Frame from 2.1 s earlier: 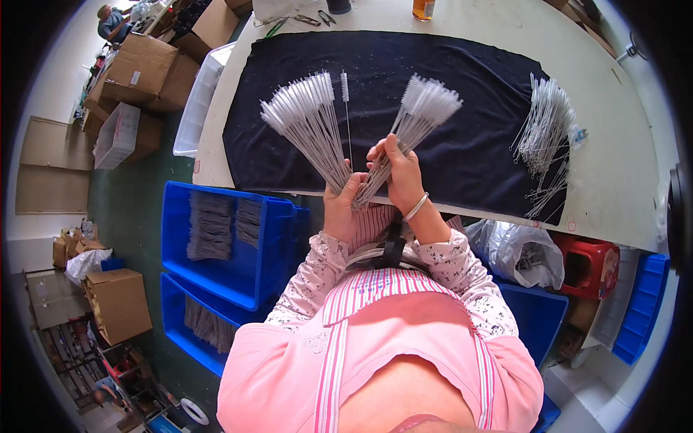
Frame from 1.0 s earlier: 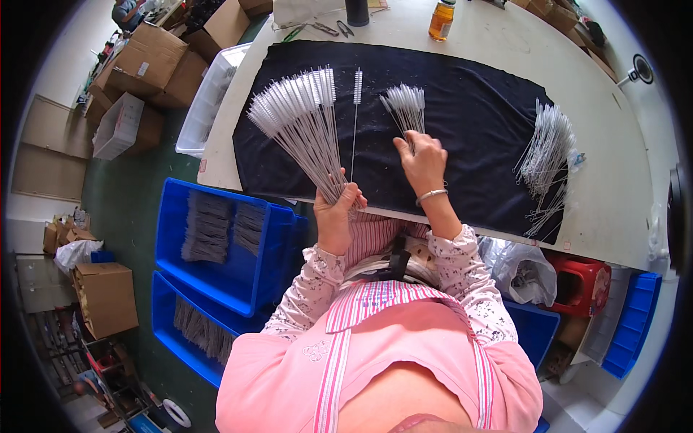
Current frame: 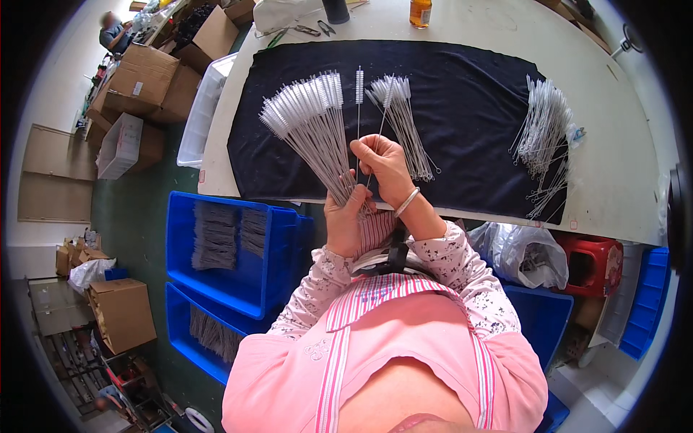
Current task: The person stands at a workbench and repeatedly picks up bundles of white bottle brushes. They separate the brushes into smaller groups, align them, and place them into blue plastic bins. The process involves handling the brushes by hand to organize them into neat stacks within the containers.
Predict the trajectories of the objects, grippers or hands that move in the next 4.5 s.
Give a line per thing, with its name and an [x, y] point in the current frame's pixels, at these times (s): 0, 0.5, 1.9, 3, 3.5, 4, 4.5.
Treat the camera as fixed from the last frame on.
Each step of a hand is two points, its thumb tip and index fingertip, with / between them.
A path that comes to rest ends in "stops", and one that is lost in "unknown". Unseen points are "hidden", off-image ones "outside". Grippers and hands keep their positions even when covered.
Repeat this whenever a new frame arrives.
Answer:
large bundle of white bottle brushes: [316, 130] [299, 138] [339, 122] [344, 131] [341, 127] [345, 128] [345, 120]
single white bottle brush: [381, 127] [371, 121] [566, 204] hidden hidden hidden hidden
left hand: [361, 187]/[354, 174] [353, 187]/[344, 176] [372, 178]/[370, 165] [371, 187]/[366, 166] [371, 185]/[363, 165] [375, 186]/[365, 166] [375, 184]/[376, 166]
right hand: [354, 144]/[356, 148] [346, 147]/[340, 153] [558, 207]/[554, 207] [552, 141]/[559, 152] [530, 118]/[552, 138] [516, 122]/[522, 113] [466, 109]/[472, 103]

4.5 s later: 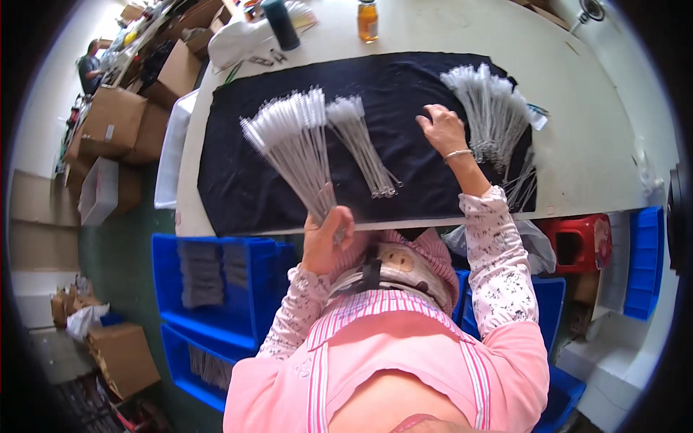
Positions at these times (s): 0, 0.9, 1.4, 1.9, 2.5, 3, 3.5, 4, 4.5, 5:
large bundle of white bottle brushes: [298, 152] [280, 158] [286, 157] [300, 153] [302, 154] [308, 155] [310, 155] [316, 155] stops
left hand: [335, 209]/[335, 191] [324, 208]/[324, 192] [328, 207]/[322, 195] [325, 207]/[325, 198] [322, 206]/[322, 198] [323, 207]/[330, 200] stops
right hand: [420, 117]/[426, 109] [320, 173]/[319, 178] [314, 176]/[317, 179] [318, 176]/[320, 178] [329, 167]/[328, 179] [323, 174]/[324, 177] [328, 172]/[325, 173] [332, 175]/[335, 175] [329, 173]/[331, 173] [336, 170]/[334, 171]

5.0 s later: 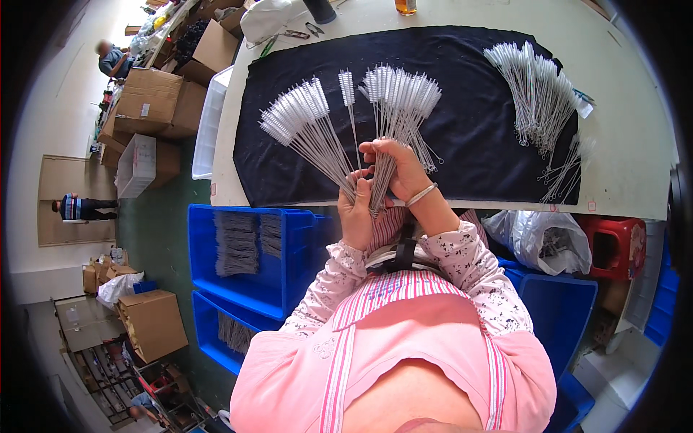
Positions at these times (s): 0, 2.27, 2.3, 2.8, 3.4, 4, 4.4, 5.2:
large bundle of white bottle brushes: [357, 127] [374, 130] [374, 130] [378, 130] [378, 129] [380, 130] [380, 127] [386, 130]

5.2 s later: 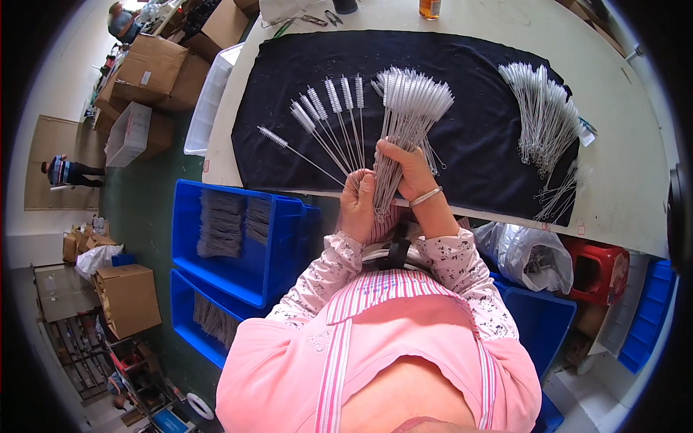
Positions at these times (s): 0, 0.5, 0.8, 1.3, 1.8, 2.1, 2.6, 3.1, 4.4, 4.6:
large bundle of white bottle brushes: [396, 128] [394, 129] [391, 129] [385, 125] [367, 133] [367, 134] [369, 139] [370, 137] [361, 136] [369, 138]
left hand: [366, 177]/[373, 174] [370, 177]/[378, 170] [368, 180]/[375, 174] [372, 185]/[371, 166] [388, 189]/[387, 171] [378, 187]/[375, 165] [376, 185]/[377, 167] [372, 185]/[371, 177] [378, 183]/[374, 164] [381, 184]/[381, 172]

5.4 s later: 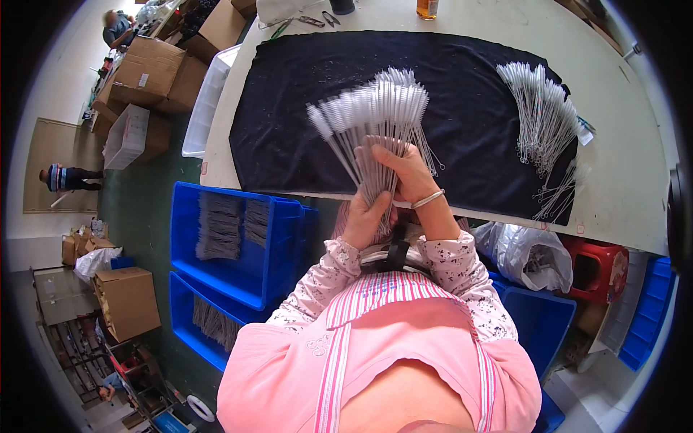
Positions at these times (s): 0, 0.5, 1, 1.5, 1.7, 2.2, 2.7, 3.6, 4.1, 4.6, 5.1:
large bundle of white bottle brushes: [372, 141] [409, 138] [366, 117] [357, 134] [359, 133] [368, 133] [378, 131] [389, 132] [360, 144] [347, 140] [346, 142]
small bundle of white bottle brushes: [421, 139] [421, 139] [421, 139] [421, 139] [421, 139] [421, 139] [421, 139] [421, 139] [421, 139] [404, 113] [406, 107]
left hand: [387, 193]/[390, 189] [406, 208]/[400, 186] [392, 190]/[391, 169] [383, 195]/[378, 163] [383, 197]/[377, 166] [389, 196]/[386, 174] [392, 198]/[381, 175] [396, 191]/[365, 187] [382, 213]/[387, 205] [373, 197]/[377, 192] [384, 179]/[378, 178]
right hand: [378, 147]/[368, 141] [383, 143]/[389, 135] [384, 135]/[382, 114] [394, 128]/[387, 133] [391, 131]/[389, 137] [381, 136]/[373, 139] [398, 133]/[383, 133] [394, 135]/[380, 132] [353, 158]/[346, 151] [397, 139]/[424, 119] [421, 139]/[430, 130]

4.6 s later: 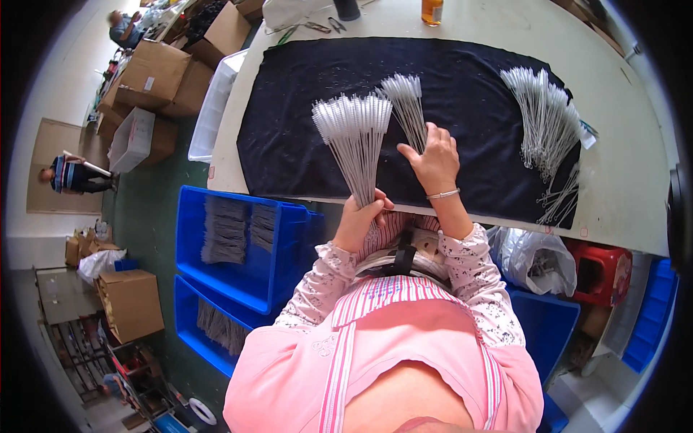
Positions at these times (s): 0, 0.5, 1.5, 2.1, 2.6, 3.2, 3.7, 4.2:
large bundle of white bottle brushes: [355, 146] [354, 148] [354, 152] [313, 140] [341, 149] [360, 158] [411, 136] [380, 140]
left hand: [380, 202]/[384, 198] [391, 185]/[385, 184] [373, 174]/[396, 173] [382, 159]/[363, 119] [328, 86]/[349, 65] [427, 162]/[446, 160] [411, 203]/[390, 180] [405, 215]/[405, 207]
right hand: [404, 145]/[430, 125] [427, 145]/[436, 136] [385, 181]/[391, 153] [348, 145]/[358, 115] [313, 83]/[334, 81] [412, 159]/[414, 97] [387, 162]/[389, 157] [401, 146]/[390, 148]

